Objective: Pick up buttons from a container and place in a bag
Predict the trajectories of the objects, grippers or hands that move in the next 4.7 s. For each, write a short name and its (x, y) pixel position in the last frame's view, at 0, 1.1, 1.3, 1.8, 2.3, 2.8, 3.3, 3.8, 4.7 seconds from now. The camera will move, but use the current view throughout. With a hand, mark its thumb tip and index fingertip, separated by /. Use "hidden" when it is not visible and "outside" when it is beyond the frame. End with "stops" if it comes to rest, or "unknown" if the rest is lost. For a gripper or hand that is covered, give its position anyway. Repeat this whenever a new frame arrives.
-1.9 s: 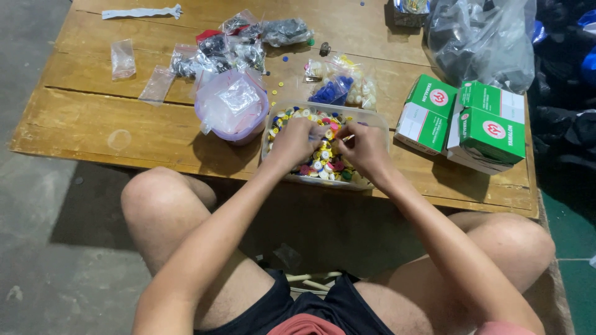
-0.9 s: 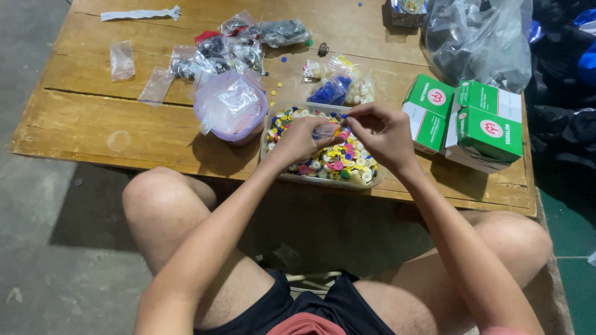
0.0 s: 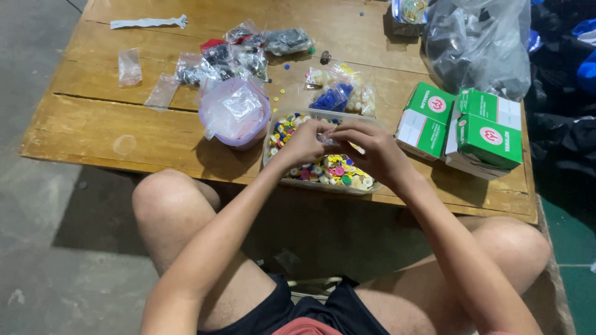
small clear zip bag with blue buttons: (325, 139) (320, 116) (320, 117) (321, 117) (325, 121) (332, 133) (336, 136) (317, 102) (311, 132)
left hand: (345, 150)/(347, 137) (337, 116)/(322, 103) (337, 117)/(321, 103) (338, 121)/(324, 104) (336, 134)/(330, 108) (340, 151)/(341, 119) (344, 153)/(346, 120) (332, 105)/(325, 83) (316, 146)/(310, 136)
right hand: (334, 143)/(326, 136) (352, 163)/(347, 151) (353, 158)/(349, 149) (347, 159)/(344, 154) (344, 167)/(344, 162) (353, 131)/(354, 126) (352, 133)/(348, 125) (353, 129)/(351, 121) (344, 152)/(345, 139)

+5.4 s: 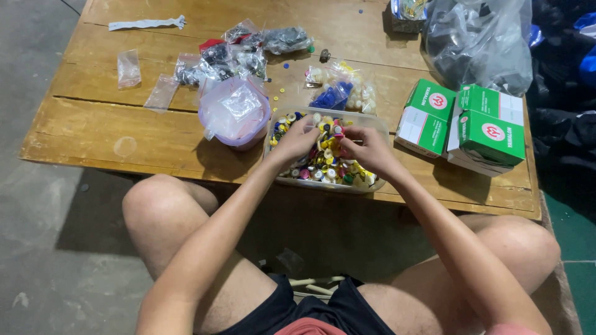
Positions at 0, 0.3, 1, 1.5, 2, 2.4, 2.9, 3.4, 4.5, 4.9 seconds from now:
small clear zip bag with blue buttons: (311, 129) (315, 132) (310, 146) (309, 149) (308, 152) (308, 151) (307, 152) (309, 121) stops
blue button: hidden hidden hidden hidden hidden hidden hidden (329, 142) (339, 133) (335, 135)
left hand: (323, 132)/(326, 119) (327, 129)/(328, 120) (323, 136)/(328, 122) (319, 140)/(328, 123) (316, 139)/(327, 123) (317, 142)/(328, 126) (319, 132)/(329, 120) (314, 122)/(323, 108) (330, 129)/(331, 108) (328, 127)/(330, 110)
right hand: (337, 140)/(331, 132) (338, 139)/(333, 133) (345, 146)/(339, 135) (334, 147)/(332, 143) (337, 143)/(334, 138) (335, 150)/(332, 144) (333, 151)/(330, 147) (330, 148)/(329, 140) (340, 135)/(335, 132) (337, 138)/(336, 130)

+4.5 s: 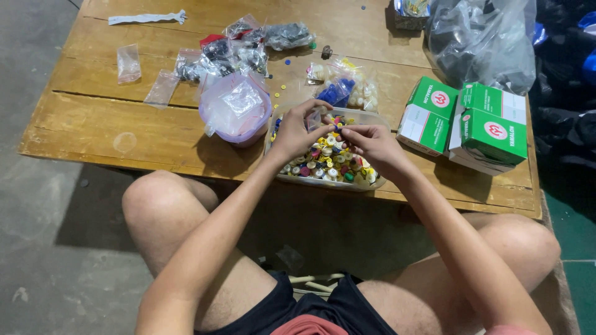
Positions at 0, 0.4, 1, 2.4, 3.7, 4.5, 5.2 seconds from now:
small clear zip bag with blue buttons: (315, 121) (314, 120) (315, 119) (329, 136) (305, 132) (313, 130) (306, 124)
blue button: (341, 130) (337, 132) (341, 118) hidden hidden hidden hidden
left hand: (332, 126)/(334, 104) (330, 124)/(332, 107) (333, 127)/(331, 112) (344, 150)/(340, 132) (306, 139)/(303, 136) (322, 128)/(331, 120) (306, 128)/(311, 120)
right hand: (342, 132)/(337, 130) (339, 136)/(338, 127) (346, 122)/(343, 120) (338, 135)/(334, 122) (324, 174)/(328, 132) (345, 143)/(339, 122) (347, 136)/(338, 132)

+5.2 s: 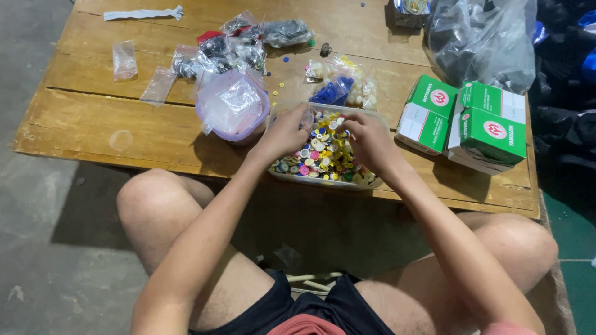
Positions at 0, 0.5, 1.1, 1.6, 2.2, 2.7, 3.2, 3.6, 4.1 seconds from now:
small clear zip bag with blue buttons: (306, 121) (308, 135) (310, 123) (316, 126) (314, 123) (320, 124) (326, 132) (326, 133) (314, 123)
blue button: hidden hidden (335, 125) (336, 125) (338, 123) (345, 115) hidden hidden hidden
left hand: (307, 126)/(312, 118) (313, 140)/(313, 136) (327, 129)/(323, 126) (330, 129)/(330, 132) (336, 123)/(331, 119) (337, 130)/(330, 118) (343, 141)/(342, 138) (338, 147)/(344, 133) (323, 95)/(324, 90)
right hand: (348, 134)/(338, 129) (324, 143)/(320, 135) (340, 127)/(334, 119) (336, 132)/(333, 117) (334, 129)/(336, 121) (344, 121)/(344, 113) (343, 129)/(334, 118) (340, 136)/(330, 126) (337, 150)/(348, 127)

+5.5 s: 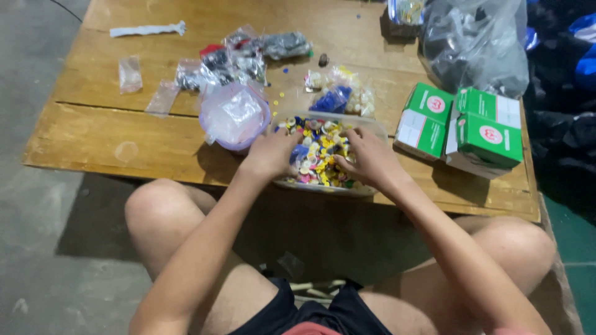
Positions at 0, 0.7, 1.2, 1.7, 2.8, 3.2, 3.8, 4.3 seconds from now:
small clear zip bag with blue buttons: (298, 152) (284, 120) (287, 113) (286, 115) (305, 133) (301, 120) (319, 127) (316, 126)
left hand: (298, 177)/(301, 143) (285, 124)/(279, 123) (295, 120)/(286, 110) (298, 119)/(285, 111) (310, 142)/(300, 124) (298, 114)/(298, 112) (316, 112)/(317, 114) (307, 112)/(309, 119)
right hand: (338, 155)/(341, 137) (287, 149)/(290, 138) (315, 154)/(310, 139) (285, 168)/(288, 151) (345, 170)/(359, 146) (311, 176)/(335, 140) (332, 183)/(348, 187) (330, 157)/(323, 153)

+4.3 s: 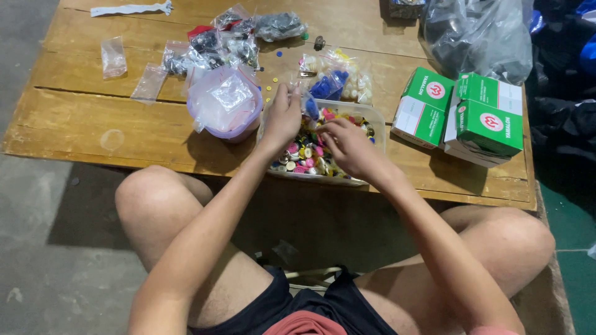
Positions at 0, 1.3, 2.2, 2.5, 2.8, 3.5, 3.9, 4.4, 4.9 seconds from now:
small clear zip bag with blue buttons: (309, 104) (312, 123) (312, 121) (318, 130) (311, 112) (322, 118) (326, 117) (342, 122) (347, 122)
left hand: (300, 90)/(303, 98) (315, 112)/(308, 110) (326, 140)/(319, 96) (328, 148)/(329, 120) (334, 123)/(320, 113) (338, 126)/(326, 111) (342, 128)/(330, 107) (356, 133)/(347, 120) (358, 129)/(356, 124)
right hand: (323, 137)/(317, 132) (327, 164)/(323, 158) (334, 150)/(329, 146) (330, 152)/(326, 151) (324, 149)/(318, 143) (348, 119)/(345, 116) (347, 122)/(347, 113) (358, 118)/(355, 105) (358, 119)/(350, 104)

